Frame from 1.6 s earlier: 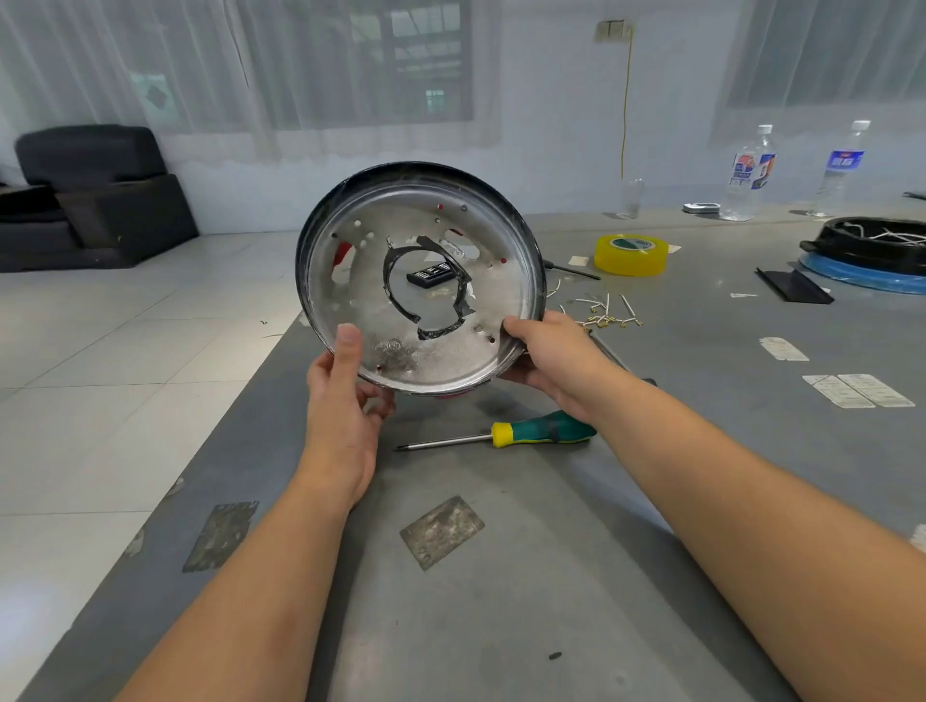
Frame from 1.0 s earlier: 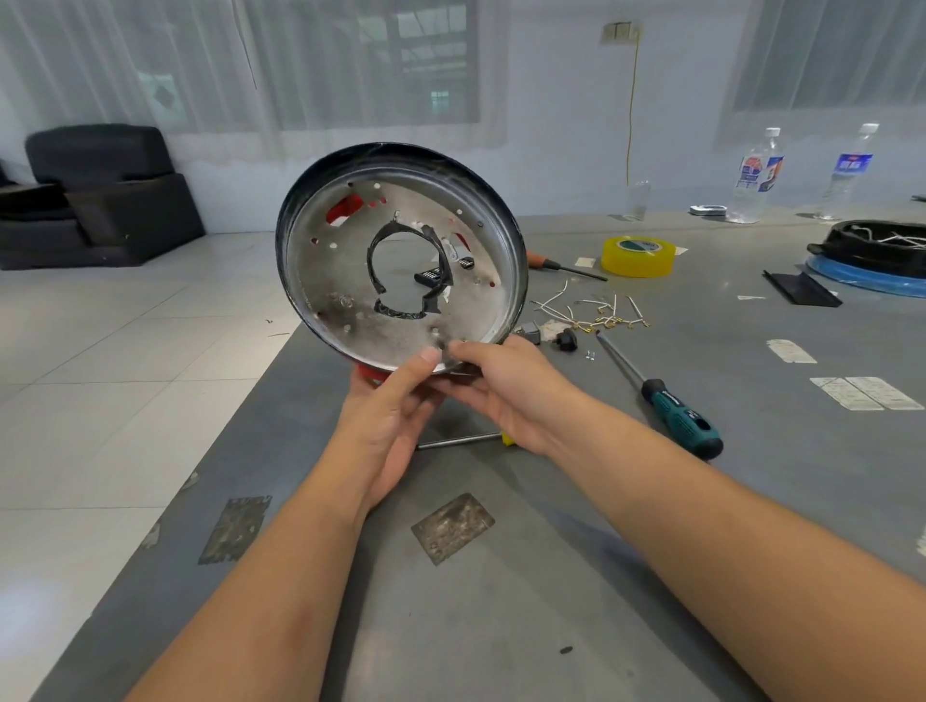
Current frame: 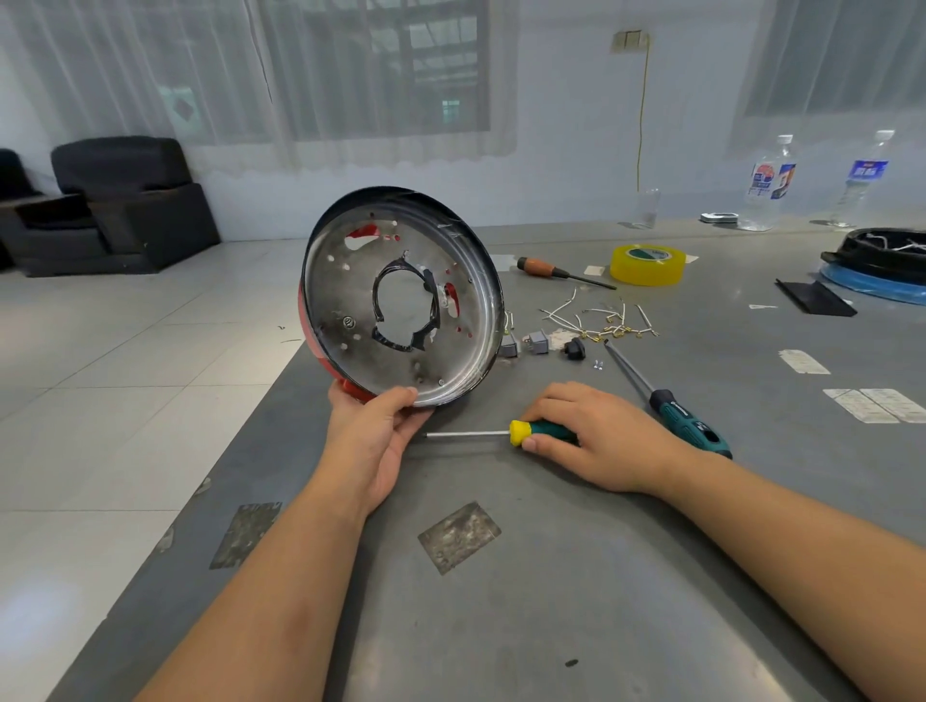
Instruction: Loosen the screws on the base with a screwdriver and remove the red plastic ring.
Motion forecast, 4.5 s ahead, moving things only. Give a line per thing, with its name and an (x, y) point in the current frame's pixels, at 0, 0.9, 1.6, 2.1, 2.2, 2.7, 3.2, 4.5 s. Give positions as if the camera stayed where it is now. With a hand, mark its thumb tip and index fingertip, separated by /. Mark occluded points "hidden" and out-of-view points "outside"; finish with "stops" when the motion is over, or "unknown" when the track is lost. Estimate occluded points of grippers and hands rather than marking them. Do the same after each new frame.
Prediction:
round metal cooker base with red ring: (402, 298) (401, 302) (423, 306) (413, 304) (417, 306) (413, 307) (408, 306) (403, 306)
green and yellow screwdriver: (521, 431) (527, 410) (527, 403) (523, 389) (524, 392) (523, 386) stops
left hand: (414, 394)/(377, 366) (405, 388)/(369, 370) (413, 392)/(375, 357) (408, 397)/(368, 359) (408, 398)/(369, 358) (407, 407)/(369, 361) (405, 406)/(366, 364) (394, 378)/(359, 367)
right hand: (523, 439)/(519, 424) (522, 409)/(526, 405) (526, 415)/(522, 385) (546, 370)/(553, 366) (559, 351)/(555, 377) (553, 374)/(569, 369) (556, 355)/(566, 350) (560, 352)/(566, 343)

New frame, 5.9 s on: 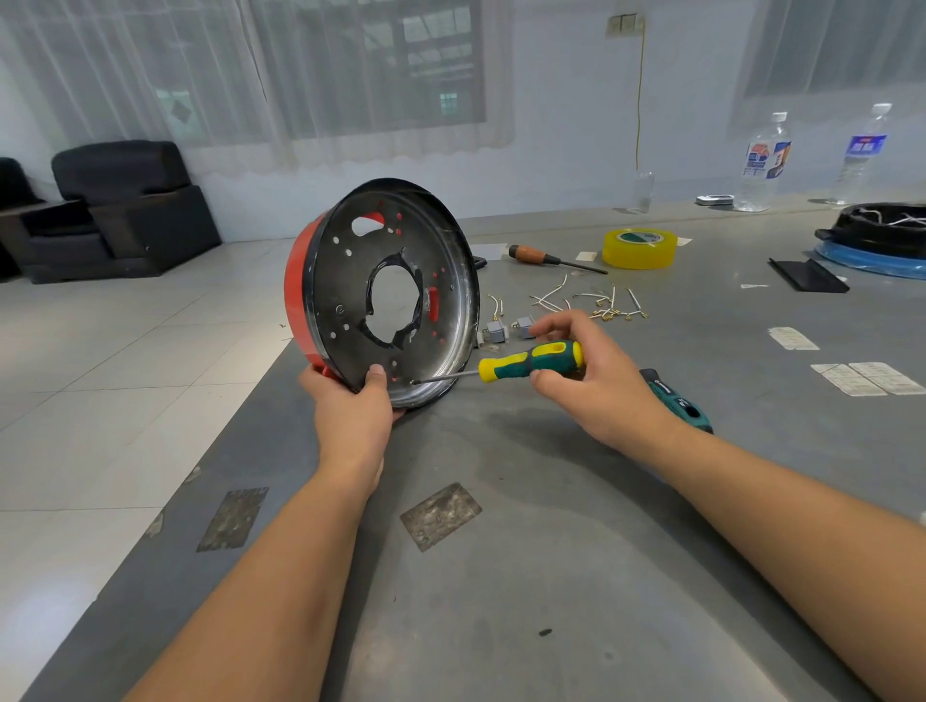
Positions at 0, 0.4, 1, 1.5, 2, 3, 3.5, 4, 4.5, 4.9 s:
green and yellow screwdriver: (498, 368) (499, 367) (503, 375) (507, 375) (511, 394) (483, 428) stops
right hand: (527, 369)/(531, 335) (538, 351)/(552, 322) (539, 380)/(541, 346) (543, 382)/(536, 360) (558, 391)/(540, 372) (460, 385)/(463, 384) (420, 376)/(431, 385) (422, 385)/(431, 384) (424, 380)/(432, 378) (439, 376)/(440, 373)

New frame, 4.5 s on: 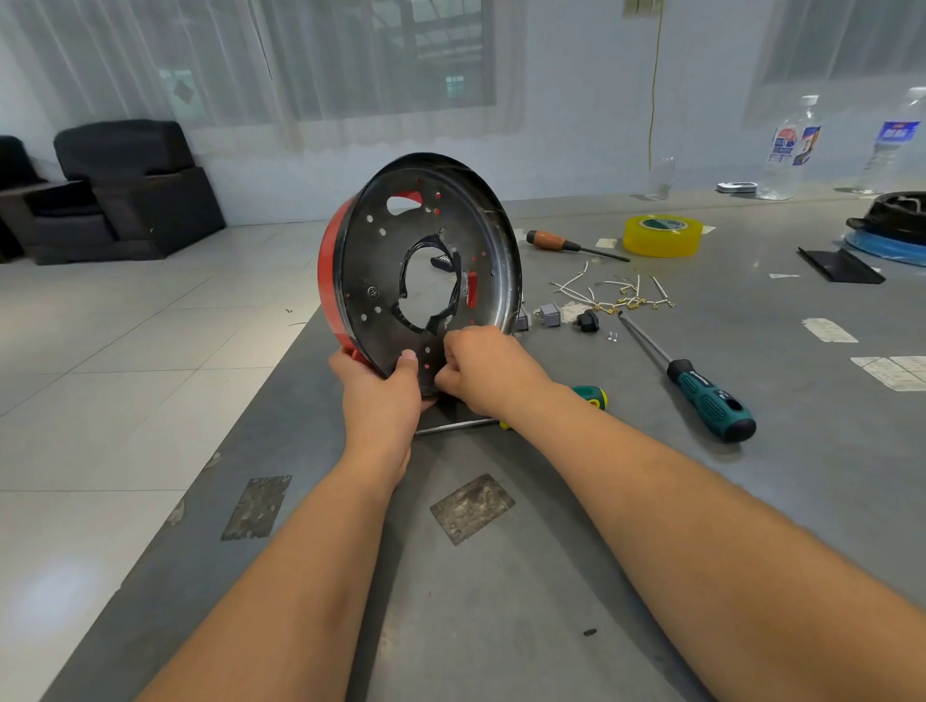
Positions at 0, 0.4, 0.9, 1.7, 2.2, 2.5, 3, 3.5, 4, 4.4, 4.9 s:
round metal cooker base with red ring: (421, 276) (419, 275) (421, 278) (426, 279) (424, 279) (430, 276) (442, 267) (418, 262) (417, 267) (429, 274) (417, 268)
left hand: (403, 351)/(372, 343) (402, 352)/(372, 341) (402, 349)/(370, 338) (404, 352)/(373, 339) (405, 351)/(373, 338) (407, 349)/(382, 337) (370, 305)/(379, 332) (394, 302)/(374, 325) (431, 343)/(380, 321) (398, 324)/(373, 329) (420, 343)/(395, 329)
right hand: (449, 367)/(457, 365) (465, 364)/(467, 360) (551, 350)/(543, 348) (618, 325)/(611, 327) (634, 321)/(611, 320) (577, 289)/(574, 276) (532, 299)/(527, 302) (521, 309)/(507, 285) (486, 345)/(475, 320) (513, 307)/(510, 313) (474, 345)/(462, 330)

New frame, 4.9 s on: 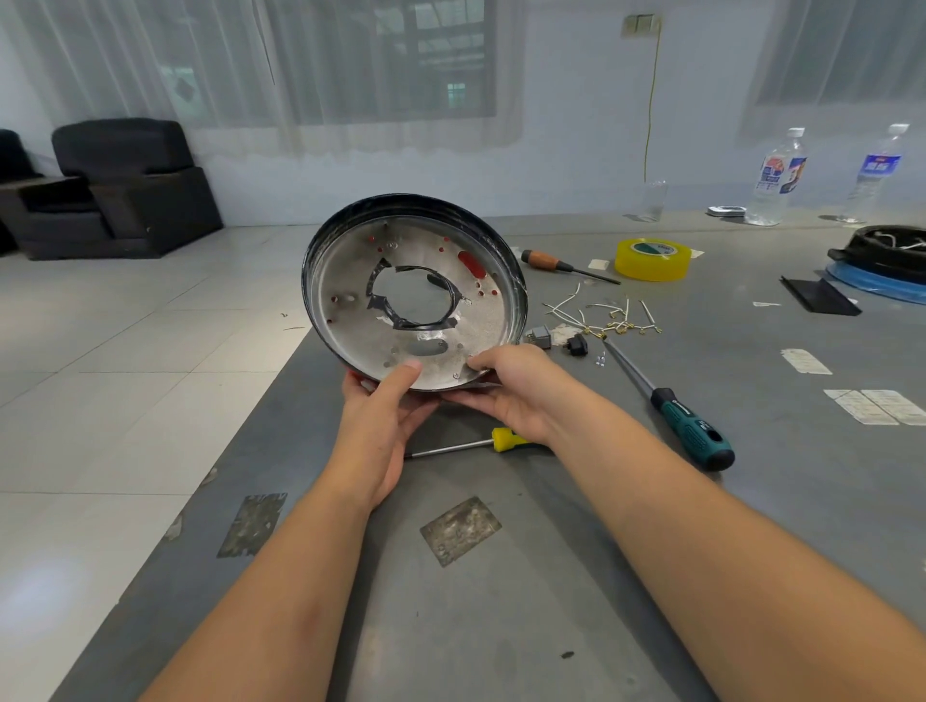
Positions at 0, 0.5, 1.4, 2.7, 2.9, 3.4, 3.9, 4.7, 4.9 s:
round metal cooker base with red ring: (414, 294) (401, 299) (382, 299) (394, 297) stops
green and yellow screwdriver: (503, 439) (503, 439) (525, 405) (508, 410) (508, 408) (509, 390) (511, 384) stops
left hand: (415, 366)/(391, 351) (399, 388)/(369, 359) (380, 377)/(337, 358) (388, 382)/(336, 351) stops
right hand: (467, 370)/(456, 354) (504, 424)/(505, 405) (529, 411)/(529, 398) (507, 404)/(527, 421) (522, 409)/(529, 413) (532, 384)/(510, 372) (535, 360)/(534, 340) (540, 377)/(540, 346) (555, 347)/(536, 329)

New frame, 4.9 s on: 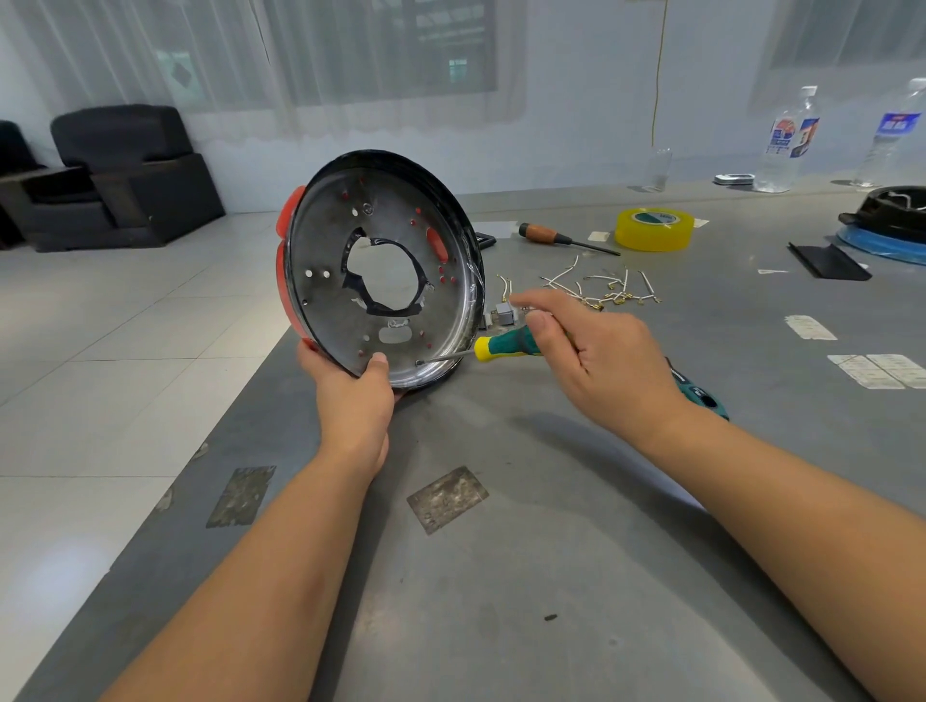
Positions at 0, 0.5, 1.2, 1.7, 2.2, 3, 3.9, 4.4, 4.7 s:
green and yellow screwdriver: (493, 346) (498, 344) (501, 343) (502, 343) (506, 344) (509, 346) (528, 373) (497, 403) (496, 408)
right hand: (540, 311)/(523, 295) (541, 344)/(532, 293) (548, 314)/(543, 278) (543, 339)/(548, 290) (550, 322)/(555, 294) (551, 323)/(563, 279) (576, 346)/(567, 341) (536, 407)/(524, 383) (522, 396)/(517, 381)

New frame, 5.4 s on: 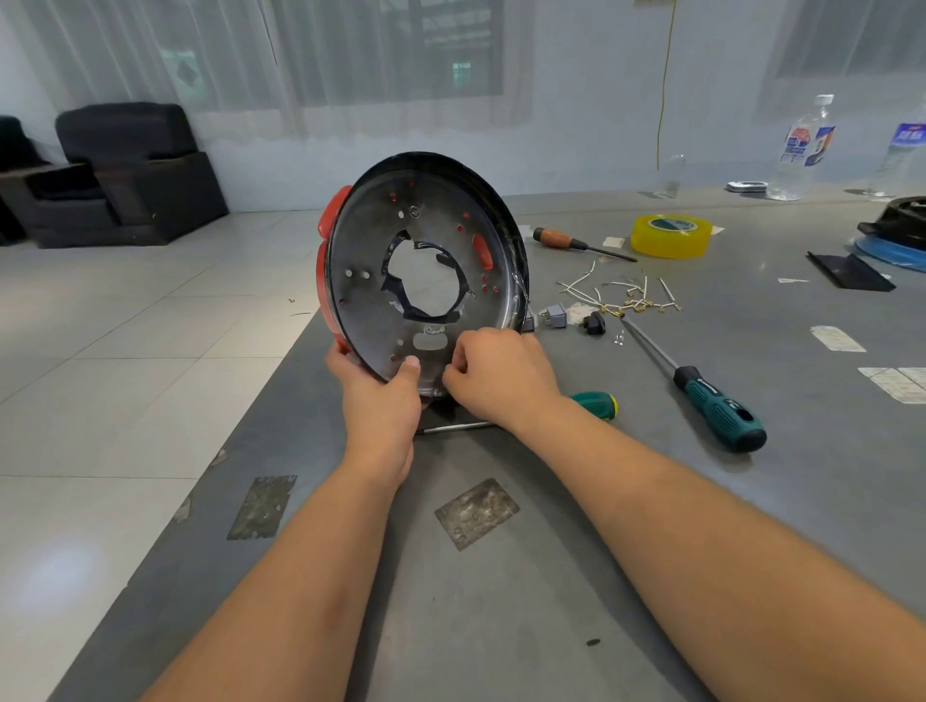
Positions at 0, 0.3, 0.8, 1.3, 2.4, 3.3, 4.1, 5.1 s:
green and yellow screwdriver: (579, 407) (579, 407) (579, 407) (579, 407) (579, 407) (579, 407) (579, 407) (676, 324)
right hand: (451, 365)/(461, 369) (453, 369)/(463, 366) (450, 372)/(465, 366) (450, 369)/(463, 363) (505, 351)/(488, 353) (615, 322)/(615, 322) (560, 356)/(562, 359) (666, 329)/(680, 332)

